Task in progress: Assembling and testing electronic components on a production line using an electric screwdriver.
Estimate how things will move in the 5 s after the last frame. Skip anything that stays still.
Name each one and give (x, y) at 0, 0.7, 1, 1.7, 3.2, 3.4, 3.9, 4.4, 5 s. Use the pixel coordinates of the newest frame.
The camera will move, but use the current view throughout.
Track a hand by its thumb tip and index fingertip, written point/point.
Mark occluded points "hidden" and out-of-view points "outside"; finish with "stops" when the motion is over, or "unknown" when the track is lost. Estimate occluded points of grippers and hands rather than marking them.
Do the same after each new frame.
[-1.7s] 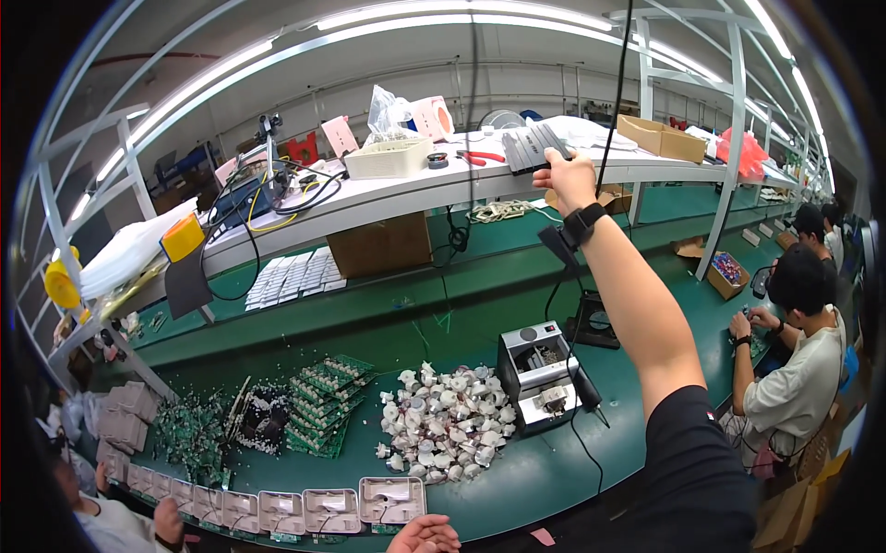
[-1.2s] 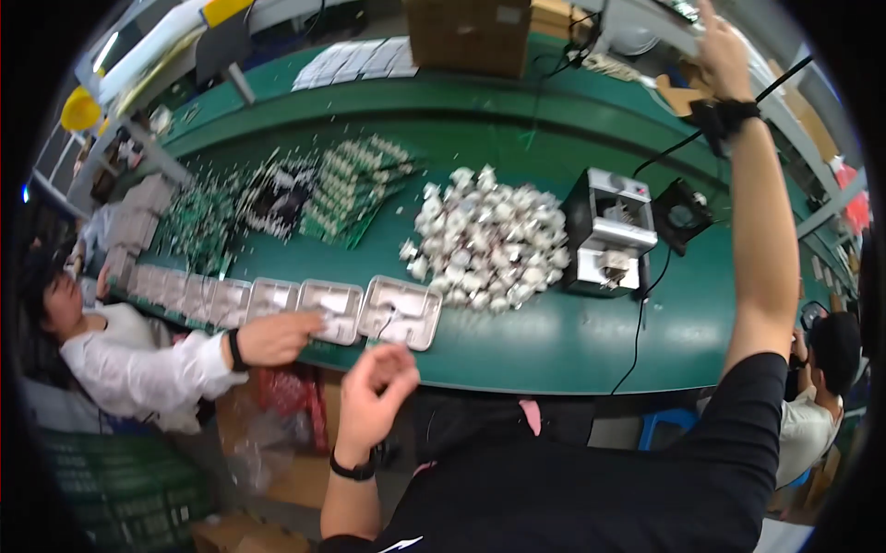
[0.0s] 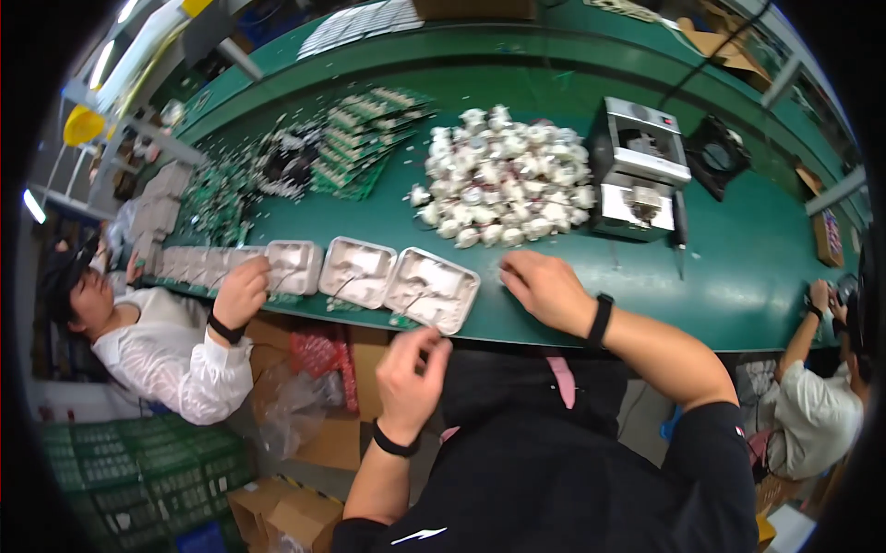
white plastic housing with circuit board: (432, 290) (449, 294) (516, 299) (624, 301) (652, 297) stops
white plastic housing with circuit board: (357, 271) (372, 274) (432, 280) (586, 284) stops
white plastic housing with circuit board: (292, 267) (311, 263) (354, 271) (466, 276) (488, 283) stops
small white motor with wires: hidden hidden hidden hidden (534, 229) (522, 201) (487, 126) (482, 196) (540, 297)
small white motor with wires: hidden hidden hidden hidden (560, 217) (567, 195) (580, 140) (614, 85) (558, 267)
left hand: (441, 345)/(432, 330) (341, 274)/(334, 271) (386, 286)/(379, 276) (464, 292)/(452, 273) (527, 246)/(532, 220) (529, 239)/(534, 216) (484, 127)/(486, 120) (486, 153)/(500, 170) (540, 243)/(568, 247)
right hand: (507, 285)/(497, 261) (478, 294)/(492, 264) (546, 297)/(556, 266) (652, 294)/(663, 270) (574, 232)/(575, 221) (552, 217)/(549, 205) (576, 158)/(585, 147) (611, 83)/(609, 85) (563, 271)/(561, 243)

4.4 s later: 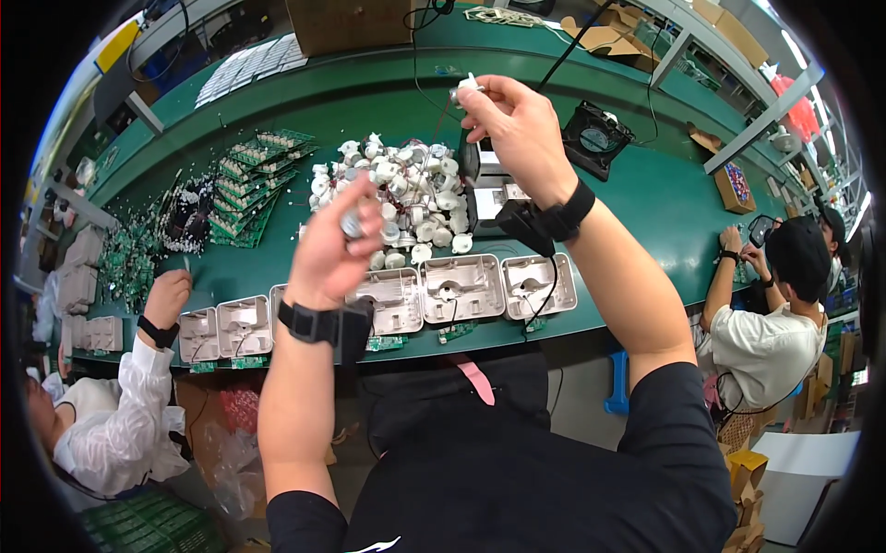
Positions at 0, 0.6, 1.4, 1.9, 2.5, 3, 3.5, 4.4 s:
small white motor with wires: (353, 223) (428, 307) (430, 316) (430, 316) (433, 314) (471, 346) (515, 331) (527, 283)
small white motor with wires: (467, 91) (435, 276) (438, 288) (439, 290) (438, 286) (442, 362) (470, 362) (464, 353)
left hand: (348, 181)/(363, 194) (415, 256)/(445, 255) (424, 267)/(451, 266) (425, 268)/(451, 266) (423, 268)/(449, 258) (464, 366)/(473, 324) (493, 361)/(490, 332) (461, 359)/(466, 339)
right hand: (460, 90)/(465, 93) (438, 278)/(432, 252) (424, 207)/(427, 223) (428, 223)/(429, 223) (455, 216)/(461, 212) (577, 322)/(558, 302) (526, 345)/(529, 324) (553, 310)/(548, 281)

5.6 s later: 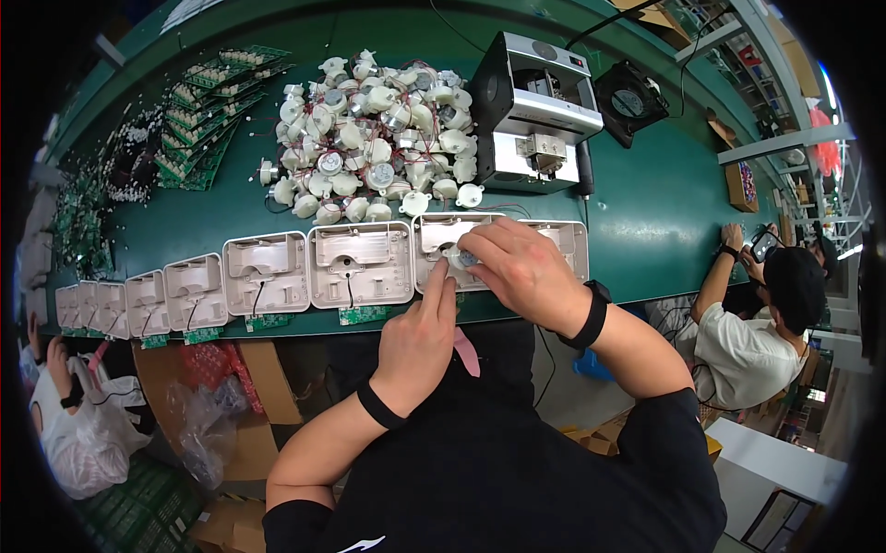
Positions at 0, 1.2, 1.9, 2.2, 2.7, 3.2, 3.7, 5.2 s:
small white motor with wires: (469, 195) (469, 195) (469, 195) (463, 186) (450, 168) (402, 329) (337, 343) (248, 275)
left hand: (442, 317)/(445, 279) (442, 304)/(442, 289) (449, 311)/(444, 289) (458, 318)/(449, 295) (420, 294)/(420, 277) (408, 344)/(402, 288) (340, 350)/(341, 319) (247, 284)/(242, 263)
right hand: (480, 271)/(468, 245) (470, 282)/(459, 259) (467, 241)/(474, 225) (465, 190)/(468, 186) (452, 182)/(473, 147) (429, 340)/(428, 317) (398, 395)/(377, 372) (290, 355)/(270, 331)

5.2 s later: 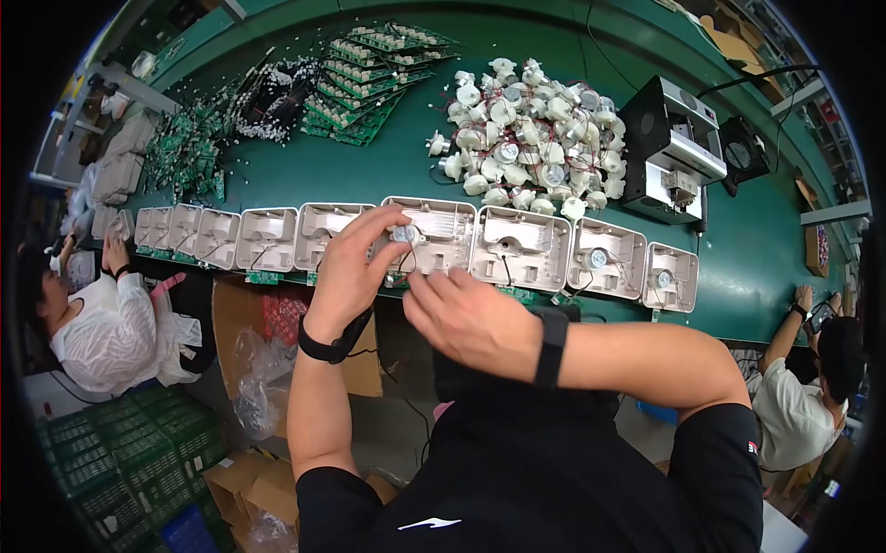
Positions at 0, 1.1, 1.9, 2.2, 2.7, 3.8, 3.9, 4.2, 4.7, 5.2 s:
black electric screwdriver: (700, 212) (700, 212) (700, 212) (700, 212) (700, 212) (710, 177) (748, 181) (800, 222) (759, 157) (775, 288)
small white motor with wires: (453, 166) hidden (529, 302) (554, 327) (502, 267) (516, 248) stops
left hand: (398, 243)/(398, 221) (389, 244)/(373, 203) (523, 315)/(523, 274) (543, 345)/(549, 307) (489, 284)/(505, 258) (489, 264)/(504, 230) (498, 271)/(510, 233) (616, 317)/(640, 286) (631, 301)/(658, 280) (624, 296)/(656, 277)
right hand: (433, 318)/(419, 291) (440, 168)/(435, 154) (560, 321)/(557, 280) (569, 311)/(572, 264) (615, 355)/(624, 345) (714, 170)/(699, 172) (754, 177)/(739, 173) (816, 207)/(803, 191) (767, 134)/(749, 146) (778, 275)/(775, 253)

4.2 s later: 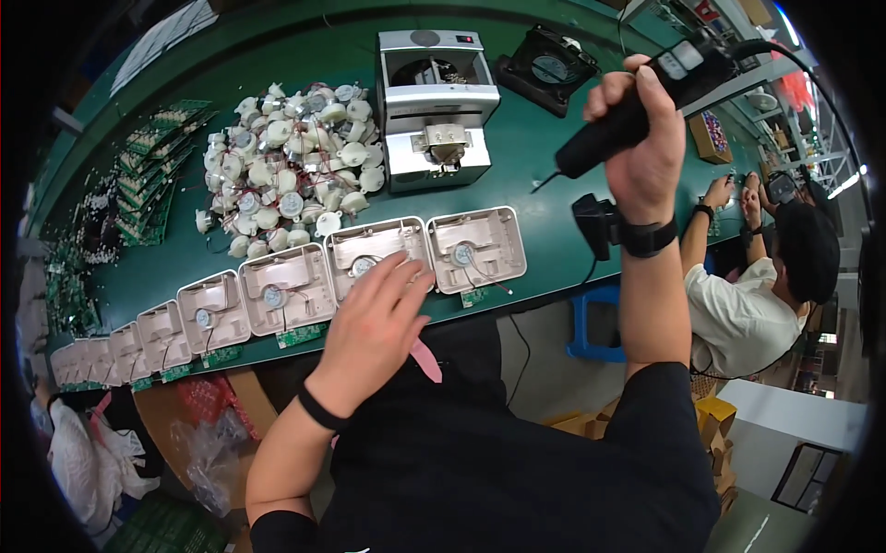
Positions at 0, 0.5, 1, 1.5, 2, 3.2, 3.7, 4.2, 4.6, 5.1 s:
black electric screwdriver: (640, 111) (529, 53) (612, 212) (573, 216) (560, 215) (579, 144) (539, 221) (524, 223) (537, 75) (500, 260)
left hand: (418, 319)/(428, 278) (442, 290)/(467, 255) (433, 287)/(465, 253) unknown
right hand: (652, 78)/(625, 66) (491, 14)/(483, 47) (591, 202)/(589, 170) (541, 209)/(549, 180) (510, 209)/(532, 183) (543, 122)/(527, 103) (493, 229)/(503, 183) (471, 232)/(491, 191) (517, 36)/(506, 42) (515, 299)/(477, 204)

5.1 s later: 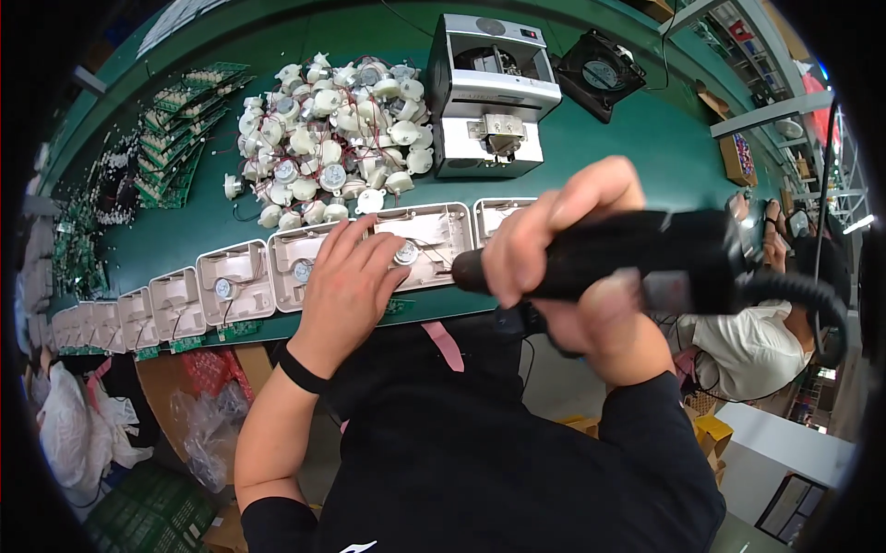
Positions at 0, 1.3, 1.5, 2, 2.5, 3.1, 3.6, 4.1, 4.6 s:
black electric screwdriver: (609, 260) (654, 140) (611, 91) (565, 226) (501, 233) (662, 153) (611, 121) (412, 255) (405, 240)
white plastic housing with circuit board: (424, 245) (424, 245) (424, 245) (441, 251) (416, 254) (451, 252) (451, 252) hidden hidden
white plastic housing with circuit board: (302, 267) (302, 267) (302, 267) (302, 267) (302, 267) (302, 267) (336, 265) (352, 261) (353, 259)
white plastic housing with circuit board: (235, 283) (235, 283) (235, 283) (235, 283) (235, 283) (235, 283) (243, 283) (262, 282) (266, 278)
small white motor with wires: (404, 253) (404, 253) (404, 253) (438, 253) (437, 254) (435, 256) (435, 256) hidden hidden
small white motor with wires: (223, 288) (223, 288) (223, 288) (223, 288) (223, 288) (230, 289) (235, 290) (250, 288) (252, 284)
small white motor with wires: (303, 271) (303, 271) (303, 271) (303, 271) (303, 271) (303, 271) (320, 270) (348, 265) (353, 260)
left hand: (405, 279)/(402, 245) (408, 262)/(409, 236) (429, 260)/(429, 234) (425, 284)/(418, 208) (438, 288)/(424, 208) (286, 293)/(265, 276) (294, 293)/(281, 289) (340, 301)/(326, 268) (351, 307)/(343, 268)
right hand: (623, 299)/(573, 200) (651, 110)/(628, 82) (594, 47)/(582, 38) (501, 245)/(508, 169) (423, 253)/(451, 191) (652, 121)/(633, 95) (605, 70)/(581, 68) (343, 291)/(364, 204) (324, 276)/(347, 210)

